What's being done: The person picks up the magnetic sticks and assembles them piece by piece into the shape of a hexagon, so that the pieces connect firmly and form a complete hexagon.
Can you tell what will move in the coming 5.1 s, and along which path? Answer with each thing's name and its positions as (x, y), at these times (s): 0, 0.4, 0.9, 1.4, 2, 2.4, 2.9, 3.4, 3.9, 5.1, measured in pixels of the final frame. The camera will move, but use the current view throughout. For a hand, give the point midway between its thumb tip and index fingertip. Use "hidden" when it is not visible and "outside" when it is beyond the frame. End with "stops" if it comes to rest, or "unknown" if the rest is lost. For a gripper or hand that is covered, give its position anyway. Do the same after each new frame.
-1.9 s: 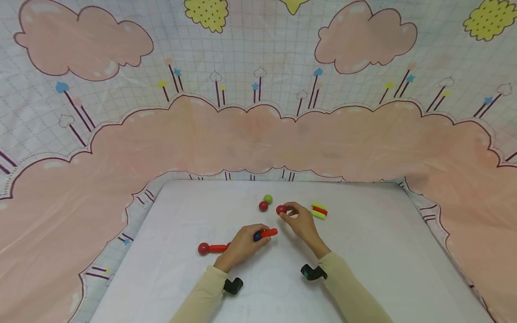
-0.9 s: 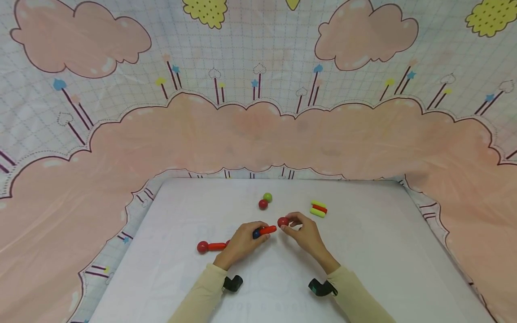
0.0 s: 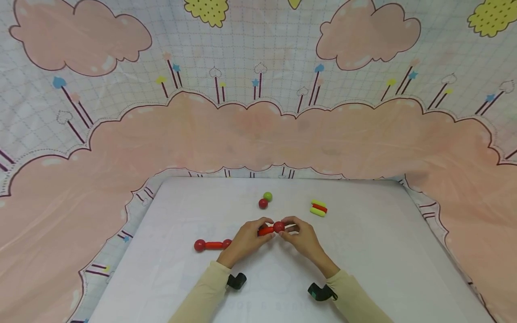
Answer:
yellow-green magnetic stick: (317, 212) (317, 212) (317, 212) (317, 212) (317, 212) (317, 212) (317, 212) (317, 213) (316, 213) (305, 217)
right hand: (275, 227) (275, 230) (284, 225) (301, 218) (315, 211) (319, 209) (318, 212) (317, 214) (315, 215) (304, 217)

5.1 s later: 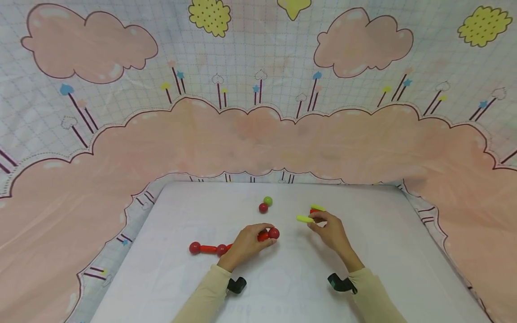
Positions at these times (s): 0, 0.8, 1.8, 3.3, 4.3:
yellow-green magnetic stick: (305, 219) (293, 227) (289, 230) (282, 235) (283, 234)
right hand: (304, 220) (291, 229) (287, 231) (290, 215) (262, 207)

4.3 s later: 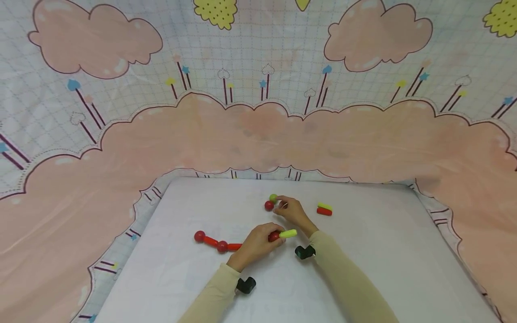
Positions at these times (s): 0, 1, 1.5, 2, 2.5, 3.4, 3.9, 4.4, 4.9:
red magnetic ball: (269, 205) (270, 207) (279, 207) (291, 210) (299, 219) (301, 228) (300, 227) stops
right hand: (268, 205) (266, 207) (274, 207) (286, 210) (294, 219) (303, 222) (320, 214) (323, 213) (325, 212)

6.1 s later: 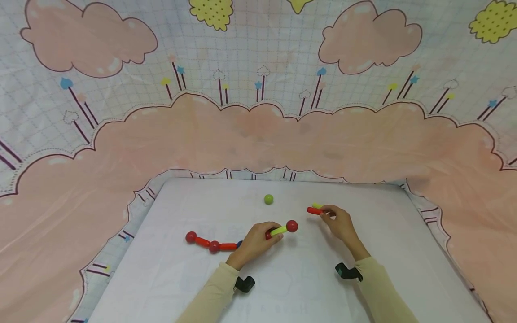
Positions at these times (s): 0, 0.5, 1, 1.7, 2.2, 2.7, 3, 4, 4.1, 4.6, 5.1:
chain of red magnetic sticks with red and blue balls: (229, 247) (228, 247) (228, 246) (228, 244) (230, 241) (247, 239) (239, 239) (236, 230) stops
red magnetic ball: (268, 234) (269, 234) (269, 234) (269, 230) (267, 227) (270, 227) (272, 226) (270, 222) stops
yellow-green magnetic stick: (279, 231) (278, 230) (279, 231) (278, 226) (279, 224) (282, 222) stops
red magnetic stick: (314, 211) (311, 212) (305, 217) stops
left hand: (277, 232) (277, 232) (278, 232) (276, 228) (270, 226) (251, 224) (235, 229) (227, 231) (225, 231) (222, 234) (223, 237)
right hand: (316, 211) (312, 212) (307, 216) (298, 217) (298, 215) (300, 215) stops

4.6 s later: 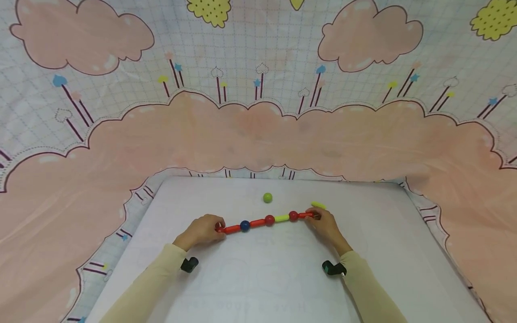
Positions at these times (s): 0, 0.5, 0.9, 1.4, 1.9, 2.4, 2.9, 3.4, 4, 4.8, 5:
chain of red magnetic sticks with red and blue balls: (233, 229) (232, 231) (234, 230) (236, 226) (238, 225) (236, 231) (233, 237) (226, 242) (214, 234) (212, 237) (210, 238)
red magnetic ball: (269, 220) (269, 220) (269, 220) (266, 216) (266, 216) (265, 216) (261, 219) (252, 223) hidden hidden hidden
yellow-green magnetic stick: (281, 218) (281, 218) (282, 218) (279, 216) (279, 216) (277, 216) (273, 218) (265, 220) hidden hidden hidden
red magnetic ball: (293, 216) (293, 216) (294, 215) (291, 216) (291, 217) (289, 216) (285, 217) (277, 219) (266, 219) (264, 217) hidden
red magnetic stick: (305, 214) (305, 215) (306, 216) (304, 216) (303, 217) (302, 217) (298, 217) (289, 217) (279, 218) (275, 217) (273, 215)
left hand: (220, 233) (221, 236) (224, 236) (227, 235) (231, 233) (235, 218) (236, 224) (240, 218) (267, 216) stops
right hand: (301, 215) (301, 215) (301, 216) (299, 217) (299, 218) (297, 218) (293, 218) (284, 218) (276, 217) (277, 209) (277, 204)

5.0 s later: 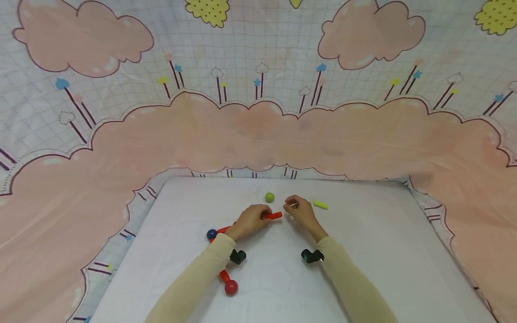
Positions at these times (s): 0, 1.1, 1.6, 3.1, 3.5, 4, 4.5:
green magnetic ball: (270, 197) (269, 198) (278, 194) (288, 210) stops
right hand: (279, 204) (265, 197) (274, 194) (283, 210) (282, 212) (301, 204) (313, 203)

